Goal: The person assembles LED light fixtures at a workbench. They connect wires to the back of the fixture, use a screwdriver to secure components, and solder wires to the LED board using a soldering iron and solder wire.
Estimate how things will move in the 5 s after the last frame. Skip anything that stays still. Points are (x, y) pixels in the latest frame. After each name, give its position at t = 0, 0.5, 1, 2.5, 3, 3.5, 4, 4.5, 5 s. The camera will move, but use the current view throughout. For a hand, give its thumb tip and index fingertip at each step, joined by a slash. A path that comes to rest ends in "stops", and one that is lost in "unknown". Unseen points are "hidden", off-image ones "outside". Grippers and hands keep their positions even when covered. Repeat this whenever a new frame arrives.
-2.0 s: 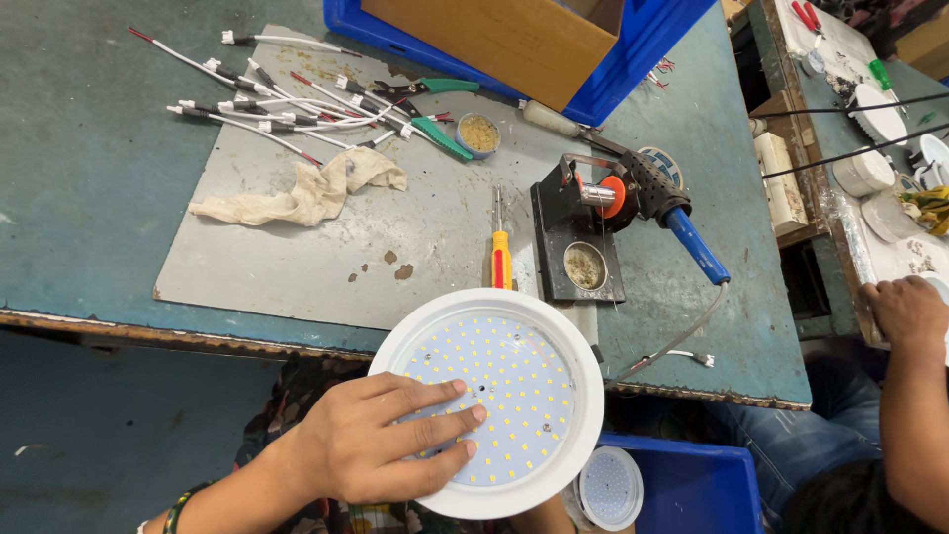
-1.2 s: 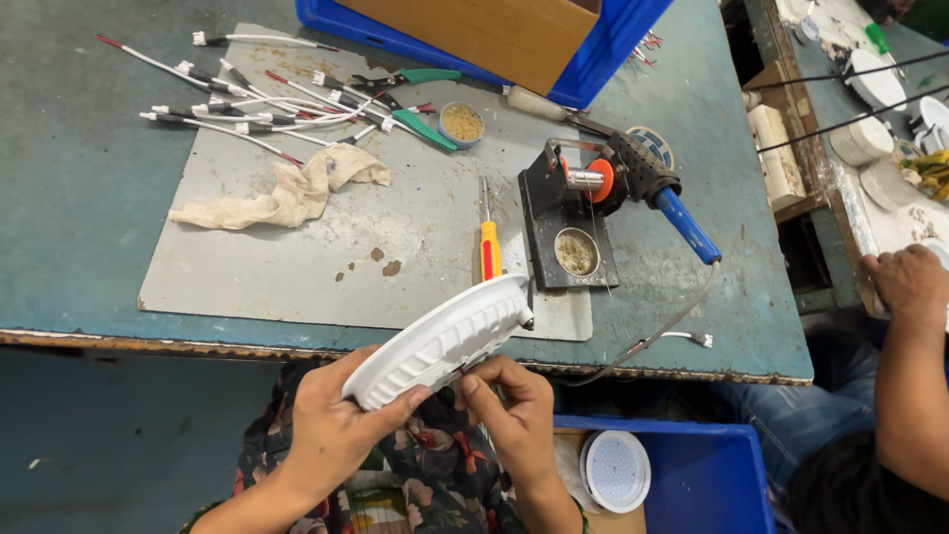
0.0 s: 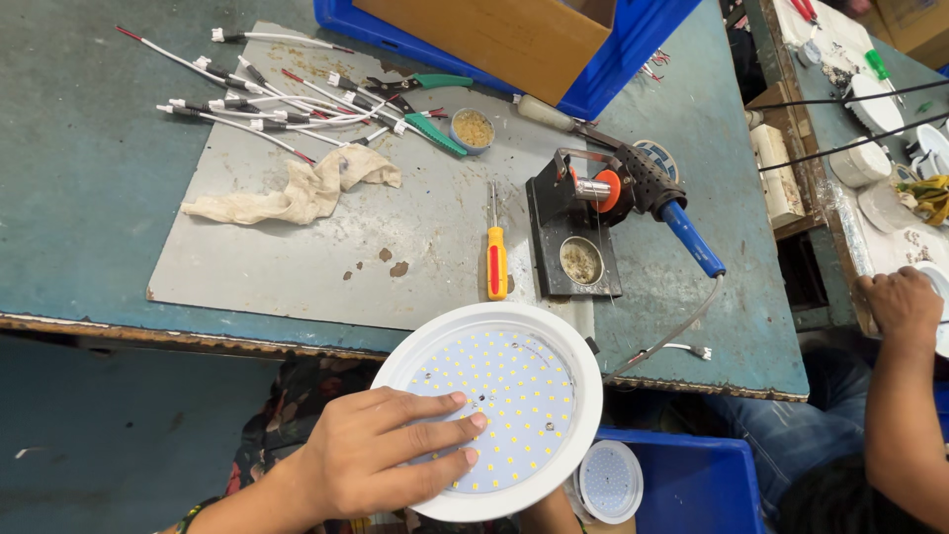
round white LED light fixture: (488, 411) (490, 405) (485, 393) (449, 294) (443, 297) stops
left hand: (456, 463)/(464, 449) (457, 453)/(464, 442) (455, 443)/(465, 428) (426, 353)/(434, 308) (425, 298)/(426, 270) (444, 301)/(441, 285) stops
right hand: (788, 289)/(786, 287) (872, 278)/(863, 282) (503, 424)/(512, 402) (534, 349)/(534, 338) (467, 299)/(456, 269) (474, 291)/(455, 263) (531, 279)/(539, 259) (675, 227)/(697, 222) (704, 238)/(711, 233)

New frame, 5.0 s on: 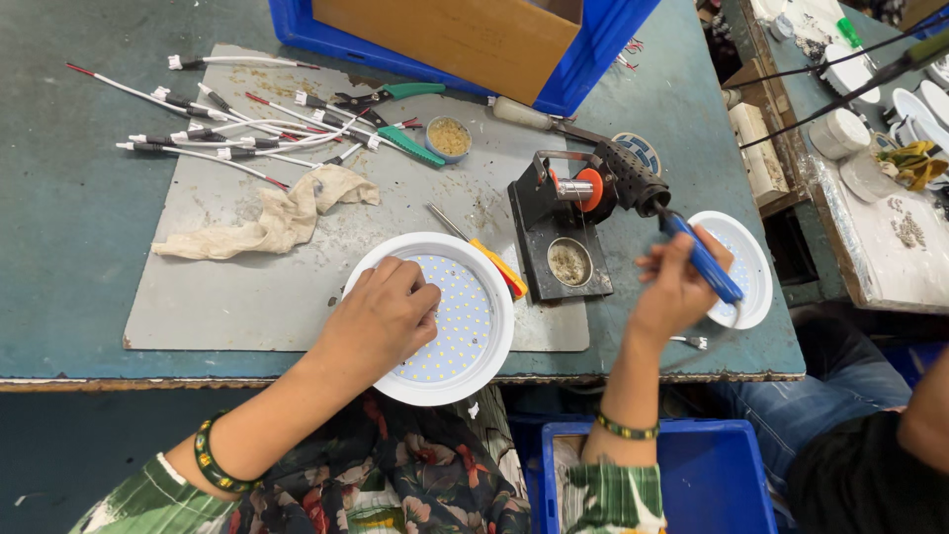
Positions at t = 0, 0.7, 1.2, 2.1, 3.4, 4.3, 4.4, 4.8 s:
blue-handled soldering iron: (678, 230) (638, 382) (569, 379) (566, 360) (549, 361) (543, 360) (543, 362) (530, 379)
left hand: (427, 318)/(428, 307) (424, 330)/(426, 321) (422, 323)/(424, 319) (422, 329)/(427, 317) (420, 331)/(423, 323) stops
right hand: (688, 235)/(695, 228) (688, 423)/(668, 389) (605, 401)/(597, 370) (598, 381)/(595, 352) (577, 374)/(574, 352) (570, 372)/(568, 353) (568, 375)/(568, 354) (545, 396)/(552, 370)

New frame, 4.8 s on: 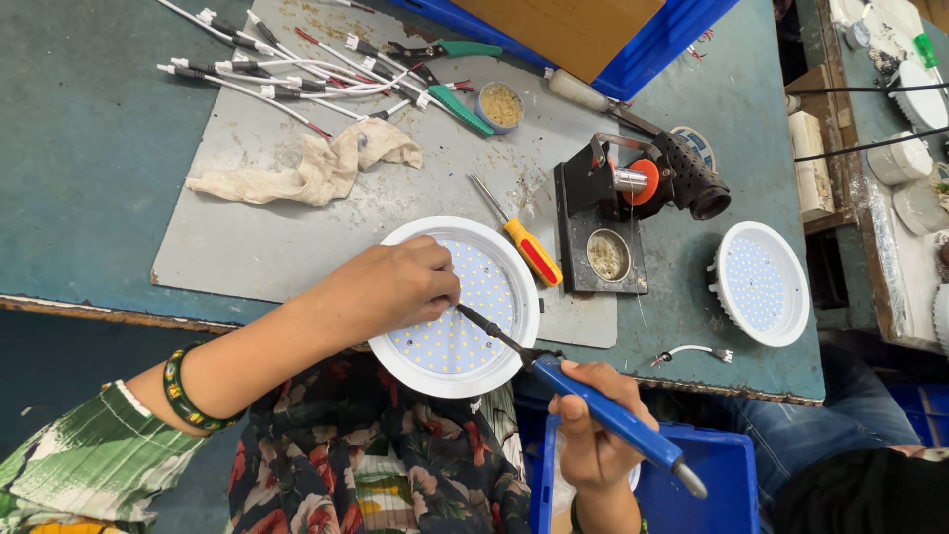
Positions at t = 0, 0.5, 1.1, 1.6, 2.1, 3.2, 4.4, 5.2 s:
round white LED light fixture: (452, 306) (452, 305) (437, 323) (415, 267) (449, 301) (467, 308) (463, 291) (453, 295)
blue-handled soldering iron: (560, 380) (593, 384) (652, 395) (661, 396) (665, 385) (595, 301) (591, 308) (594, 317)
left hand: (442, 308)/(445, 301) (439, 309)/(443, 299) (464, 261)/(458, 223) (357, 225)/(358, 182) (399, 330)/(399, 262) (456, 326)/(461, 306) (447, 297)/(449, 286) (459, 299)/(455, 280)
right hand: (571, 398)/(579, 369) (622, 412)/(624, 378) (697, 438)/(679, 392) (705, 437)/(687, 396) (694, 428)/(687, 386) (623, 341)/(610, 296) (616, 342)/(607, 308) (617, 354)/(607, 318)

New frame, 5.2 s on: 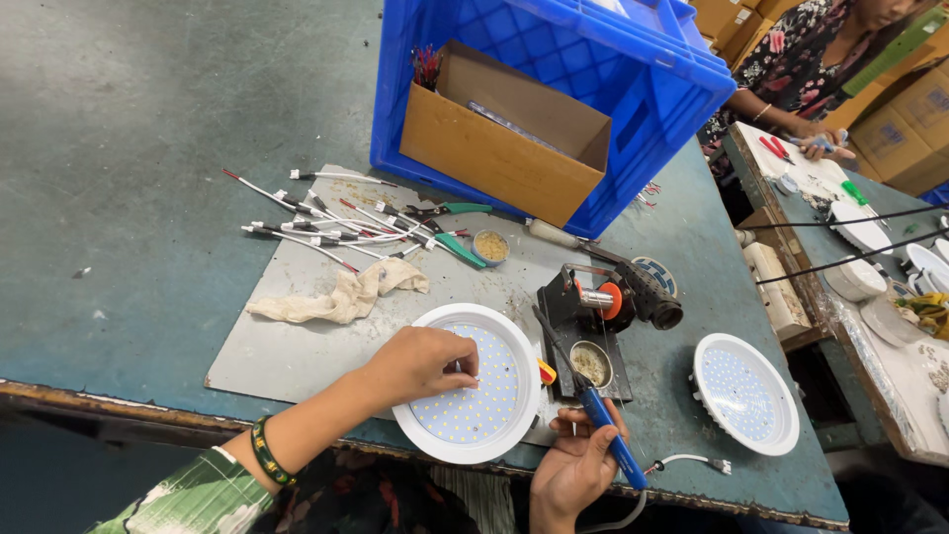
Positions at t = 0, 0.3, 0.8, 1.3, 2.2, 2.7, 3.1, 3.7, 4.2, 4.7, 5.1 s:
round white LED light fixture: (466, 383) (468, 379) (468, 382) (468, 376) (469, 376) (467, 379) (469, 381) (447, 355) (460, 367) stops
blue-handled soldering iron: (592, 400) (594, 401) (592, 401) (595, 400) (595, 401) (593, 404) (594, 404) (598, 404) (588, 394) (566, 353) (562, 348)
left hand: (471, 387)/(467, 370) (477, 385)/(473, 375) (475, 379)/(475, 373) (478, 373)/(469, 362) (477, 365)/(473, 355) (473, 367)/(476, 358) (431, 433)/(452, 363) (417, 432)/(410, 406) (451, 456)/(452, 431) (467, 376)/(466, 362) (467, 372)/(471, 363)
right hand: (616, 431)/(605, 402) (617, 432)/(608, 400) (618, 431)/(607, 402) (620, 429)/(609, 399) (617, 432)/(609, 402) (618, 434)/(607, 404) (618, 433)/(608, 403) (620, 432)/(609, 402) (613, 421)/(603, 392) (589, 379)/(583, 350) (584, 372)/(576, 346)

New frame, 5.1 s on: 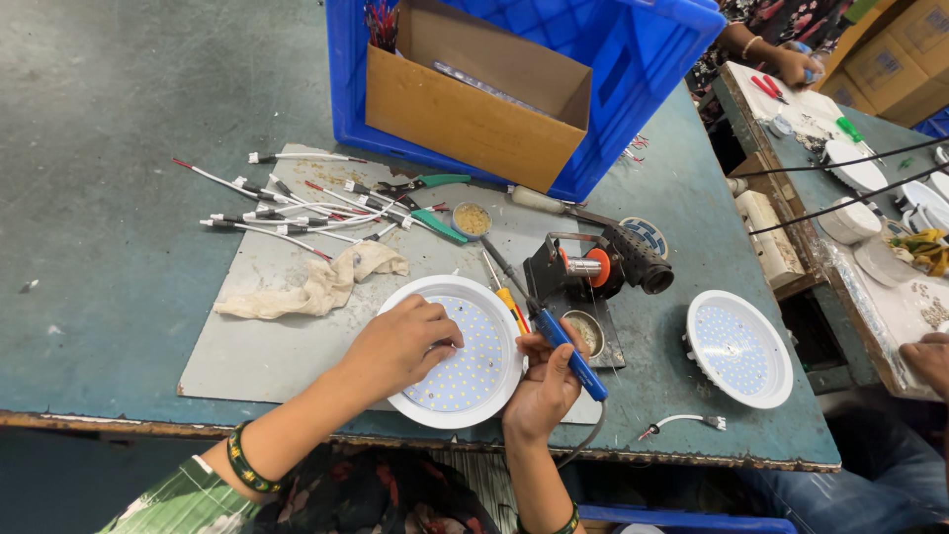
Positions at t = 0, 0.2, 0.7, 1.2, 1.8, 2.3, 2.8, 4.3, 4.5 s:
round white LED light fixture: (449, 352) (450, 352) (455, 349) (457, 352) (464, 347) (465, 347) (469, 348) (475, 351) (468, 345)
blue-handled soldering iron: (549, 325) (552, 328) (562, 341) (561, 346) (568, 358) (577, 360) (573, 347) (570, 353) (560, 375)
left hand: (451, 357)/(455, 348) (443, 353)/(449, 349) (449, 351)/(447, 344) (454, 352)/(454, 341) (468, 348)/(465, 331) (467, 349)/(468, 335) (476, 353)/(473, 339) (472, 350)/(471, 340) (467, 342)/(468, 332)
right hand: (572, 348)/(563, 321) (575, 351)/(566, 324) (584, 370)/(578, 342) (582, 370)/(577, 344) (589, 386)/(585, 360) (593, 391)/(590, 366) (590, 378)/(587, 350) (596, 387)/(585, 356) (583, 412)/(575, 376)

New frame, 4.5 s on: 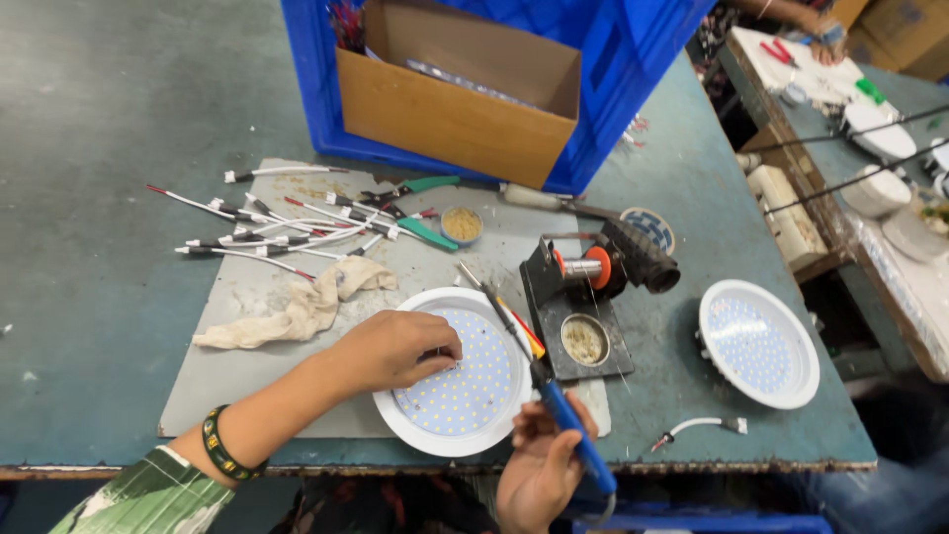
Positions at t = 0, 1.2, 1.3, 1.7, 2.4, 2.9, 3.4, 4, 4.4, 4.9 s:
round white LED light fixture: (452, 371) (449, 368) (448, 368) (448, 364) (417, 348) (409, 345) (446, 363) stops
blue-handled soldering iron: (553, 396) (610, 401) (609, 402) (613, 386) (606, 378) (604, 383) (612, 397) (598, 391) (592, 388) (587, 396)
left hand: (450, 369)/(452, 357) (441, 372)/(442, 365) (439, 371)/(443, 364) (448, 369)/(444, 353) (426, 350)/(429, 336) (408, 356)/(416, 342) (444, 366)/(445, 352) stops
right hand: (578, 438)/(570, 396) (651, 437)/(635, 399) (651, 434)/(633, 397) (643, 423)/(634, 387) (637, 416)/(628, 387) (634, 423)/(623, 391) (647, 431)/(635, 396) (636, 424)/(622, 390) (627, 419)/(615, 386) (624, 428)/(610, 396)

